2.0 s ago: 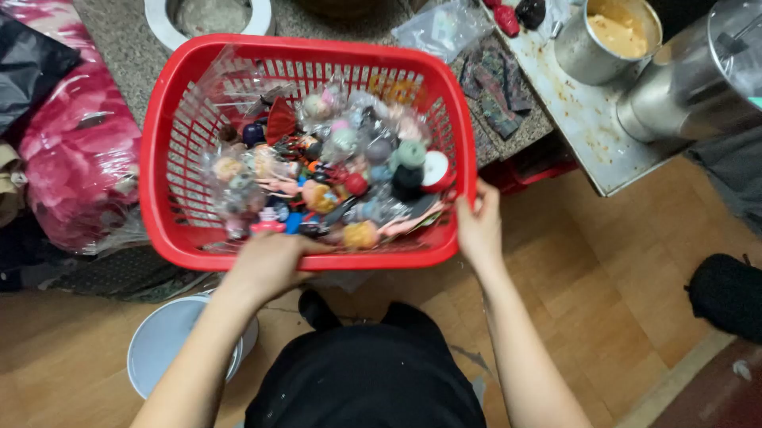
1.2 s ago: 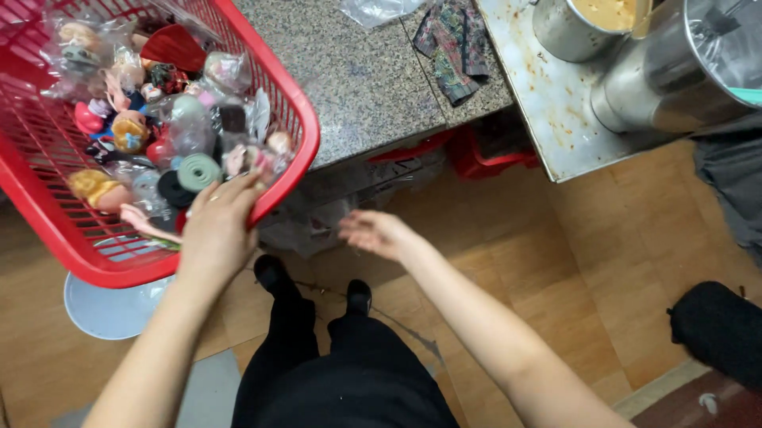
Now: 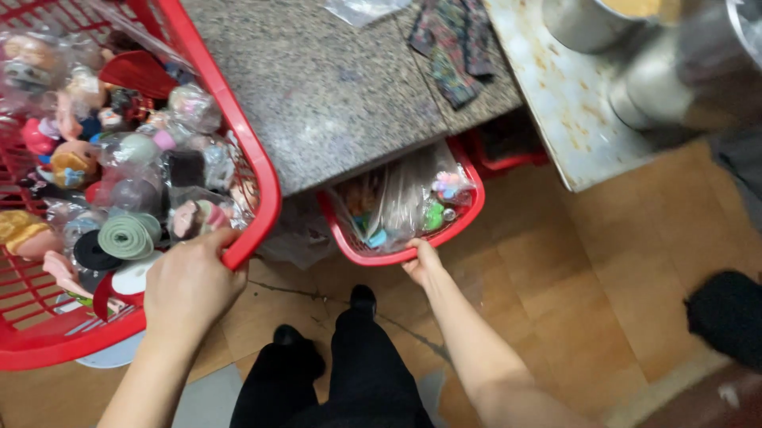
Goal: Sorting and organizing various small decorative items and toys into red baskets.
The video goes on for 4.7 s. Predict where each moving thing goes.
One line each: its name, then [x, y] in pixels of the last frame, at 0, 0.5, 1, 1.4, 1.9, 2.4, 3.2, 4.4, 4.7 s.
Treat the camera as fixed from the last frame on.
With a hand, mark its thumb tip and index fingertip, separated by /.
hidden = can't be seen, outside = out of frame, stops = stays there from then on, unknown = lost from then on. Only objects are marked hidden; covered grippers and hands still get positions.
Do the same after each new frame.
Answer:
large red basket of dolls and ribbons: [101, 172] [97, 190] outside [52, 269] [89, 231] [75, 235] stops
smaller red plastic basket: [402, 200] [426, 262] [375, 139] [325, 66] [378, 115] stops
bundle of clear cake topper packets: [407, 196] [407, 196] [407, 196] [407, 196] [407, 196] [407, 196] [435, 153] [388, 161] [277, 130]
cartoon topper packet with white card: hidden hidden hidden hidden hidden hidden hidden [443, 103] [433, 124]
left hand: [239, 265]/[237, 239] [261, 238]/[226, 233] [200, 232]/[172, 253] [260, 347]/[245, 308] [236, 384]/[240, 331] [261, 299]/[255, 282] [423, 189]/[382, 157] [356, 167]/[353, 161] [238, 145]/[249, 142]
right hand: [408, 242]/[410, 238] [491, 368]/[486, 349] [483, 242]/[479, 239] [422, 174]/[410, 173] [396, 222]/[370, 213] [412, 231]/[398, 222] [450, 182]/[475, 139] [470, 154]/[487, 122] [436, 156]/[467, 124]

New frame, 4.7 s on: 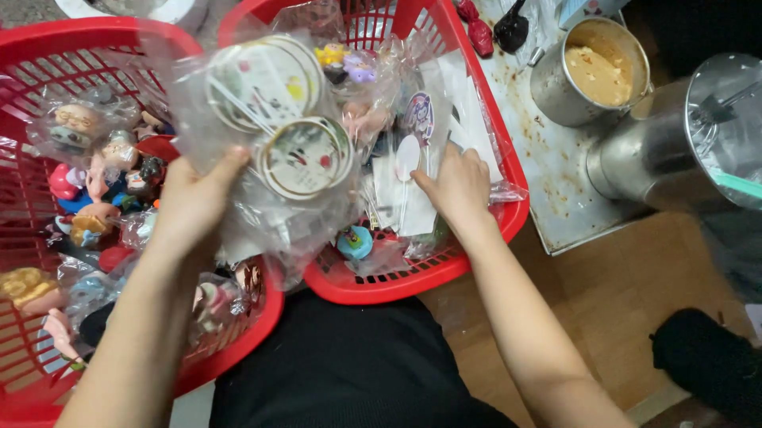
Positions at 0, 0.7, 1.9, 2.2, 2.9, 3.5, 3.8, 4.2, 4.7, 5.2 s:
bundle of clear cake topper packets: [274, 143] [258, 172] [297, 107] [281, 126] [178, 149] [171, 169] [169, 167] [176, 165] [183, 166] [189, 164]
cartoon topper packet with white card: [414, 149] [422, 125] [368, 130] [363, 148] [248, 159] [232, 184] [230, 182] [242, 181] [246, 181] [255, 185]
blue Happy Birthday topper: hidden hidden [426, 152] [426, 152] [426, 152] [409, 146] [445, 100] [406, 147] [416, 125] [410, 112]
stack of white-backed topper cards: hidden hidden [435, 114] [435, 114] [435, 114] [435, 114] [435, 114] [435, 114] [423, 97] [411, 89]
left hand: [246, 154]/[254, 153] [236, 179]/[244, 164] [312, 170]/[323, 166] [270, 183]/[302, 161] [171, 158]/[209, 144] [162, 173]/[199, 159] [161, 175]/[199, 161] [171, 174]/[206, 160] [175, 173]/[211, 162] [185, 172]/[218, 165]
right hand: [416, 176]/[443, 151] [443, 157]/[452, 130] [352, 208]/[335, 143] [339, 209]/[313, 152] [370, 155]/[373, 122] [425, 147]/[434, 131] [465, 94]/[464, 82] [426, 143]/[432, 117] [431, 156]/[446, 142] [429, 141]/[459, 111]

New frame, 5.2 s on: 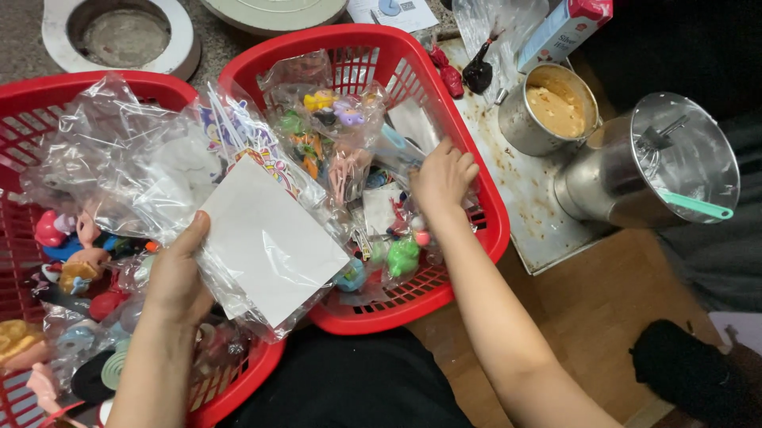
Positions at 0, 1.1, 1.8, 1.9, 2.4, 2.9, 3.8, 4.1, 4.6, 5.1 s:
bundle of clear cake topper packets: [208, 208] [210, 203] [211, 199] [208, 198] [211, 205] [211, 206] [243, 173] [220, 181] [197, 157] [278, 139]
blue Happy Birthday topper: [401, 149] [381, 162] [371, 178] [369, 180] [366, 184] [398, 154] [271, 283] [248, 307] [224, 342] [248, 291]
stack of white-backed topper cards: [411, 133] [416, 147] [420, 146] [421, 146] [414, 147] [403, 145] [237, 176] [166, 210] [131, 185] [266, 160]
left hand: [202, 215]/[230, 207] [202, 213]/[230, 207] [199, 210]/[226, 202] [198, 210]/[224, 202] [201, 212]/[228, 206] [207, 211]/[233, 204] [253, 204]/[278, 223] [237, 196]/[267, 178] [201, 246]/[258, 187] [256, 168]/[282, 178]
right hand: [420, 172]/[445, 145] [413, 183]/[433, 162] [412, 181]/[418, 164] [413, 176]/[418, 161] [413, 181]/[426, 164] [420, 172]/[429, 160] [307, 203]/[298, 149] [284, 200]/[267, 157] [237, 234]/[217, 178] [261, 209]/[259, 183]

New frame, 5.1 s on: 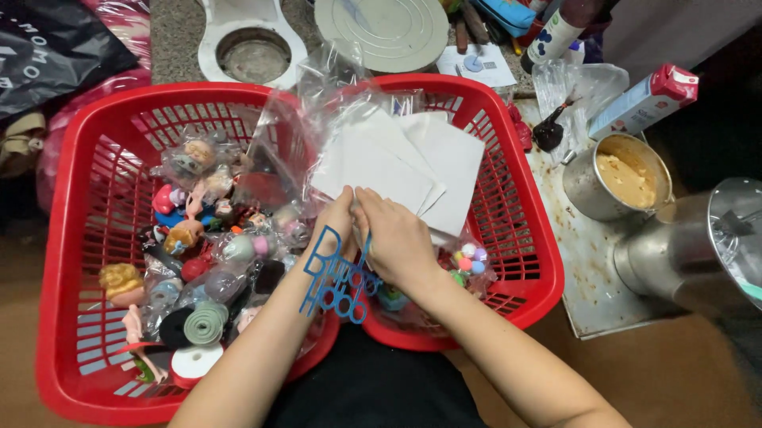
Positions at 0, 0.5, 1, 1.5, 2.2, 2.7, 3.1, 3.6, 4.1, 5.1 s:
smaller red plastic basket: [443, 212] [443, 212] [443, 212] [443, 212] [443, 212] [443, 212] [443, 212] [443, 212] [434, 212] [298, 145]
bundle of clear cake topper packets: [375, 160] [387, 174] [392, 181] [392, 183] [387, 182] [369, 167] [368, 174] [288, 189] [163, 221] [55, 366]
blue Happy Birthday topper: [337, 279] [501, 235] [475, 214] [465, 211] [435, 177] [407, 155] [396, 162] [312, 168] [176, 187] [82, 307]
stack of white-backed topper cards: [399, 166] [402, 187] [406, 192] [410, 195] hidden hidden hidden hidden hidden hidden
heap of bagged small toys: [485, 164] [485, 164] [485, 164] [485, 164] [485, 164] [485, 164] [485, 164] [485, 164] [485, 164] [233, 165]
left hand: [343, 183]/[362, 196] [361, 195]/[371, 201] [366, 198]/[364, 187] [378, 183]/[379, 181] [386, 178]/[375, 164] [382, 176]/[367, 157] [356, 178]/[351, 165] [268, 202]/[277, 193] [147, 235]/[169, 217] [17, 393]/[50, 367]
right hand: [359, 213]/[360, 191] [467, 230]/[458, 246] [466, 237]/[468, 242] [469, 196]/[459, 219] [428, 176]/[441, 182] [405, 157]/[420, 161] [388, 163]/[417, 164] [444, 175]/[465, 161] [509, 212]/[498, 206] [409, 170]/[413, 135]

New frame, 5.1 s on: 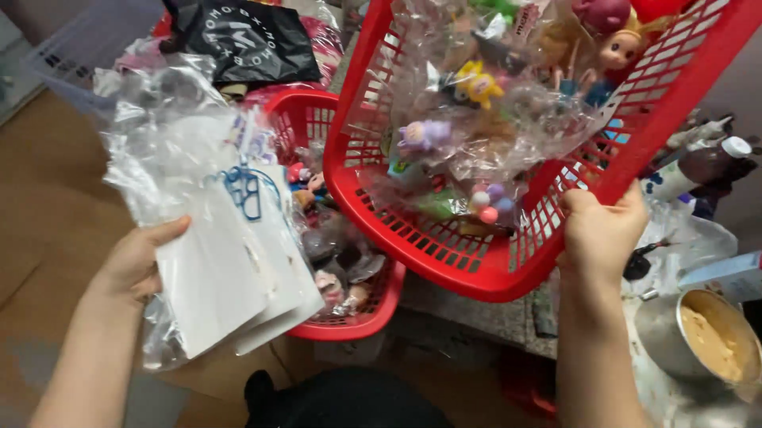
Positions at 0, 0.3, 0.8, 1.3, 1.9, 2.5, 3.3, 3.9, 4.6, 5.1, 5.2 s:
smaller red plastic basket: [512, 125] [457, 97] [379, 75] [334, 18] outside outside outside [520, 63] [542, 267] [544, 232] [544, 232]
bundle of clear cake topper packets: [208, 220] [224, 211] [244, 191] [229, 182] [207, 186] [204, 183] [190, 157] [209, 127] [458, 218] [482, 240] [478, 248]
blue Happy Birthday topper: [248, 190] [270, 188] [294, 184] [277, 185] [270, 183] [263, 179] [257, 164] [285, 133] [489, 219] [489, 245] [479, 255]
heap of bagged small toys: [488, 107] [452, 96] [384, 148] [353, 160] [449, 154] stops
left hand: [183, 221]/[202, 220] [202, 207]/[217, 202] [234, 179]/[243, 165] [220, 165]/[227, 153] [201, 146]/[213, 132] [198, 154]/[207, 141] [177, 140]/[193, 119] [184, 111]/[199, 87] [416, 185]/[420, 172] [461, 217]/[462, 211] [456, 223]/[454, 217]
right hand: [568, 188]/[588, 161] [513, 175]/[522, 151] [474, 193]/[477, 171] [453, 181]/[476, 138] [469, 158]/[498, 99] [493, 118]/[517, 59] [509, 111]/[528, 42] [602, 157]/[646, 120] [614, 326]/[612, 308] [525, 271]/[542, 259] [503, 257]/[505, 255]

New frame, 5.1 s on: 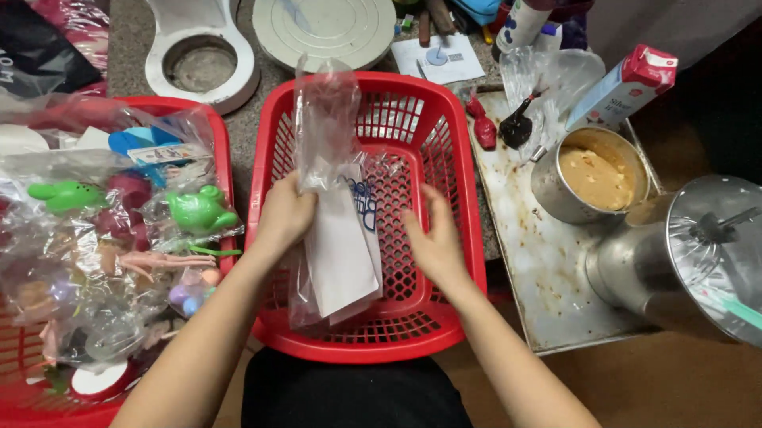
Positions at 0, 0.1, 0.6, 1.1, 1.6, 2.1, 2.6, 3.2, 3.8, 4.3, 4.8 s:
bundle of clear cake topper packets: [333, 214] [338, 222] [331, 205] [328, 199] stops
gold topper packets with white cards: hidden hidden [381, 250] [398, 256] [435, 238] [437, 238] [434, 219] [439, 227] [447, 245] [433, 252] [436, 247]
round gold topper on white card: hidden hidden hidden hidden [361, 237] [362, 235] [362, 235] [362, 235] [374, 241] [382, 238] [422, 249]
left hand: [312, 193]/[316, 181] [317, 197]/[317, 187] [320, 198]/[302, 191] [372, 270]/[360, 249] [383, 261]/[374, 250] [434, 259]/[440, 247] [411, 240]/[397, 219] [398, 242]/[402, 223] [400, 254]/[351, 237] [411, 260]/[349, 242] [417, 282]/[434, 268]
right hand: [405, 212]/[423, 183] [379, 208]/[392, 194] [349, 271]/[390, 212] [372, 283]/[414, 226] [450, 248]/[439, 230] [439, 226]/[442, 224] [462, 221]/[455, 216] [447, 246]/[451, 225] [449, 246]/[471, 225] [429, 252]/[448, 235] [424, 251]/[449, 232]

